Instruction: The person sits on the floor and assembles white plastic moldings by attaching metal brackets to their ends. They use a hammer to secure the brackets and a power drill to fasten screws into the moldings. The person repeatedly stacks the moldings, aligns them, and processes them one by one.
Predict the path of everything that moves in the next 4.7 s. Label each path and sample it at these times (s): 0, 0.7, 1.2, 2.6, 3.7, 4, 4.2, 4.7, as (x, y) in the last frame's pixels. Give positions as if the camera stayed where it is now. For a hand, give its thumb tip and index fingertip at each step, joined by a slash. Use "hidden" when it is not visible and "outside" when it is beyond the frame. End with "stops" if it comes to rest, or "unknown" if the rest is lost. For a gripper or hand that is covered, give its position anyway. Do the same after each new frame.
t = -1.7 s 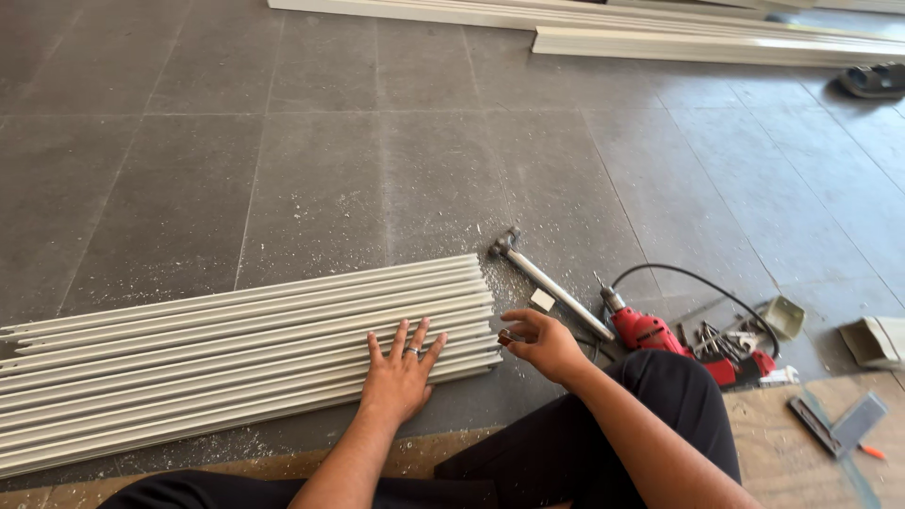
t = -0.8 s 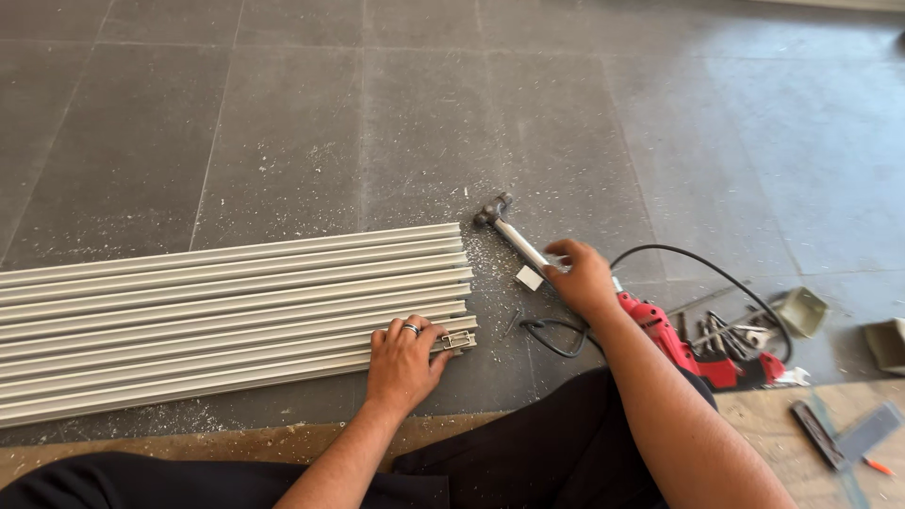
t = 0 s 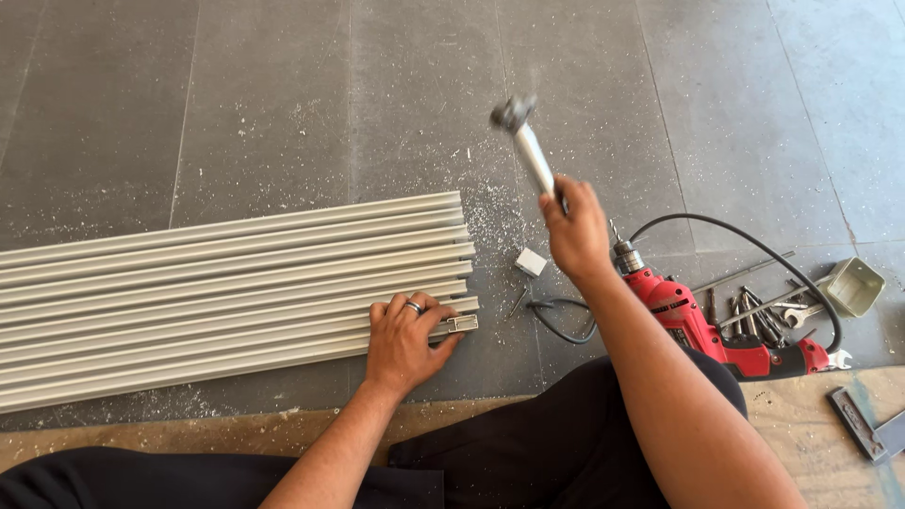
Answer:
ball-peen hammer with metal handle: (539, 170) (554, 195) (539, 306) (540, 258) (527, 299) (529, 267) (537, 263) (539, 257)
small metal bracket: (457, 324) (459, 323) (463, 323) (460, 308) (464, 308) (462, 302) (443, 291) (445, 291)
left hand: (460, 340)/(450, 316) (461, 339)/(453, 316) (465, 340)/(454, 315) (458, 325)/(452, 303) (460, 324)/(452, 304) (466, 316)/(455, 293) (448, 306)/(437, 285) (443, 309)/(435, 286)
right hand: (543, 200)/(550, 186) (534, 209)/(539, 221) (513, 324)/(531, 301) (512, 264)/(543, 266) (506, 312)/(528, 299) (509, 281)/(536, 281) (518, 268)/(546, 270) (518, 264)/(550, 272)

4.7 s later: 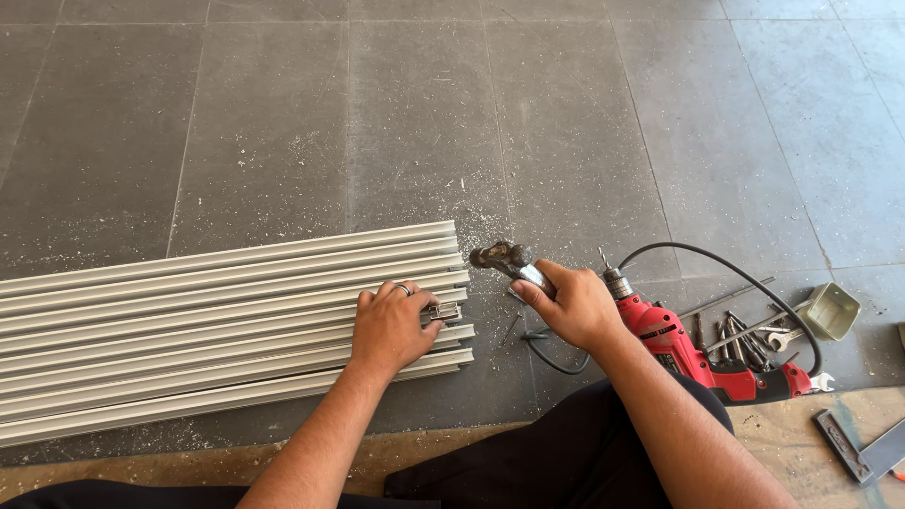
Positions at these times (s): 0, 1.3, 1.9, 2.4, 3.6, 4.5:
ball-peen hammer with metal handle: (534, 279) (531, 283) (524, 280) (536, 266) (534, 259) (535, 253)
small metal bracket: (443, 312) (448, 311) (450, 296) (452, 291) (453, 273) (455, 270)
left hand: (441, 331)/(433, 308) (446, 327)/(438, 307) (449, 313)/(440, 297) (448, 309)/(441, 287) (454, 288)/(444, 271) (452, 287)/(444, 267)
right hand: (515, 285)/(545, 292) (509, 291)/(537, 293) (507, 292)/(534, 297) (520, 272)/(552, 286) (515, 266)/(545, 276) (518, 259)/(551, 276)

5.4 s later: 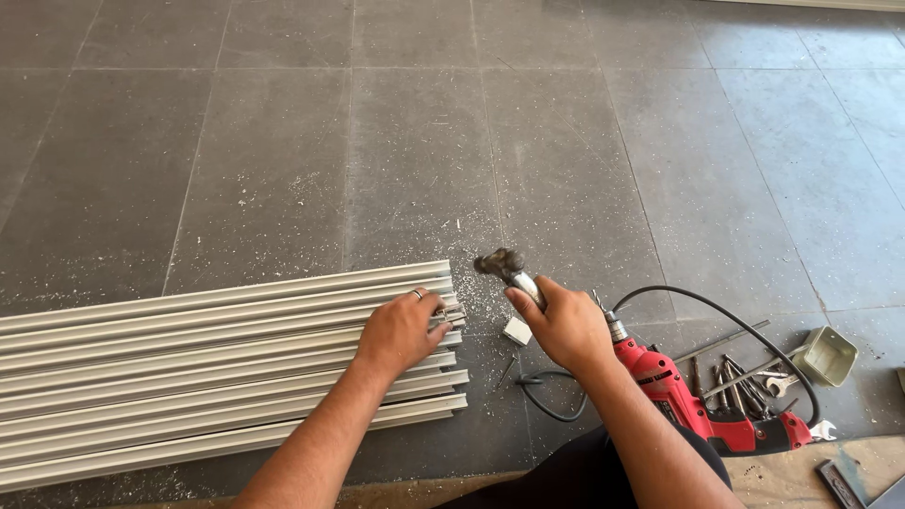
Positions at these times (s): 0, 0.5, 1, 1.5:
small metal bracket: (447, 317) (458, 313) (446, 306) (434, 298)
left hand: (449, 325)/(438, 307) (446, 324)/(440, 300) (457, 332)/(468, 299) (431, 308)/(419, 291)

